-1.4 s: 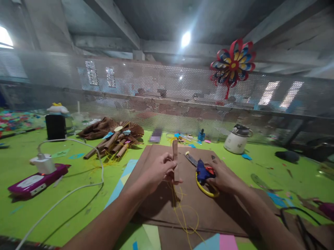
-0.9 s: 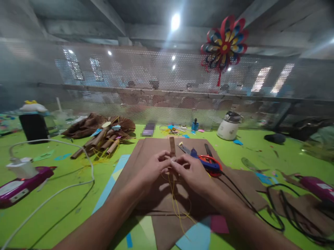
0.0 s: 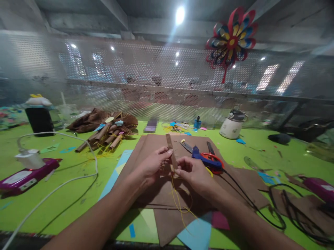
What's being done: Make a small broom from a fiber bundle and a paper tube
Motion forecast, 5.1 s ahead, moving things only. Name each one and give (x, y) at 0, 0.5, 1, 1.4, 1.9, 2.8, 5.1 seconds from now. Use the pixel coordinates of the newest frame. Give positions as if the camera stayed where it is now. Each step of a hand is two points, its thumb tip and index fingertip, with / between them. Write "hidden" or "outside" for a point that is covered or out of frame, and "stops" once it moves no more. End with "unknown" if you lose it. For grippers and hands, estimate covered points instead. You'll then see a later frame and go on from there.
right hand: (174, 172)/(174, 170) (175, 172)/(173, 169) (180, 168)/(172, 161) (180, 167)/(172, 162) (177, 163)/(178, 169) (180, 162)/(178, 170) (180, 159)/(184, 164)

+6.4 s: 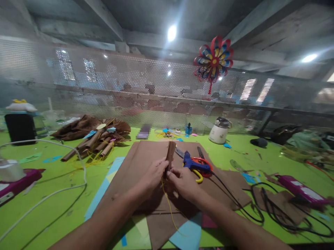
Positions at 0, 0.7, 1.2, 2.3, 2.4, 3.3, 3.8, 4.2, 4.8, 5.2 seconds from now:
pleated brown paper bundle with yellow string: (169, 158) (174, 161) (174, 161) (163, 155) (159, 157) (168, 155) stops
blue hot glue gun: (194, 164) (194, 164) (194, 164) (194, 164) (194, 164) (193, 141) (197, 139) (197, 139) (197, 141) (199, 138)
right hand: (167, 173)/(168, 184) (174, 160)/(175, 162) (175, 162)/(176, 160) (198, 143)/(197, 148) (197, 153)/(198, 154) (199, 149)/(193, 155) (203, 147)/(198, 154) (204, 149)/(199, 158) (203, 150)/(201, 162) (206, 147)/(202, 158)

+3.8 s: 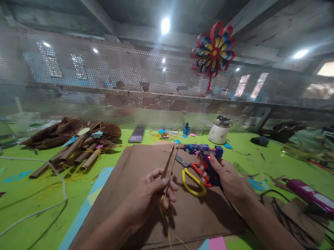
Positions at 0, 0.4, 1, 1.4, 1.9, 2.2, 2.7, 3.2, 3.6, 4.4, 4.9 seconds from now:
blue hot glue gun: (206, 156) (206, 156) (206, 159) (209, 156) (206, 158) (203, 161) (201, 166) (211, 154) (213, 156) (211, 158) (211, 158)
right hand: (208, 157)/(201, 164) (209, 159)/(203, 169) (208, 161)/(206, 176) (212, 157)/(206, 171) (209, 159)/(203, 171) (207, 164)/(203, 177) (205, 169)/(200, 181) (213, 157)/(205, 166) (216, 160)/(209, 169) (211, 164)/(208, 175) (212, 165)/(209, 173)

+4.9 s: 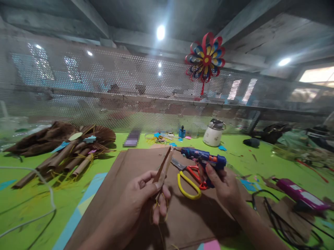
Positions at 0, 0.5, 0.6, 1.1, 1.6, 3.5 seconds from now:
blue hot glue gun: (205, 160) (202, 161) (204, 160) (202, 162) (203, 160) (197, 174)
left hand: (167, 181)/(165, 185) (167, 183)/(165, 185) (167, 183)/(165, 185) (164, 180)/(164, 185) (166, 181)/(164, 186) (157, 181)/(162, 178)
right hand: (206, 168)/(203, 176) (205, 168)/(200, 176) (205, 167)/(199, 175) (204, 169)/(199, 177) (204, 166)/(201, 177) (200, 184)/(197, 191)

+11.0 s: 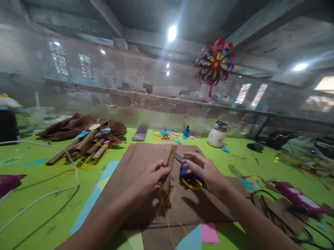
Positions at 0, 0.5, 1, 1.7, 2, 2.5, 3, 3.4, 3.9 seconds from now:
pleated brown paper bundle with yellow string: (169, 169) (173, 170) (174, 175) (174, 184) (174, 185) (177, 181) (180, 175) (181, 174) (180, 170)
right hand: (187, 161)/(184, 155) (170, 165)/(178, 147) (173, 163)/(178, 150) (175, 167)/(176, 153) (175, 167)/(176, 153) (180, 159)/(181, 150) (185, 155)/(186, 150) (187, 154)/(187, 150) (178, 162)/(186, 146)

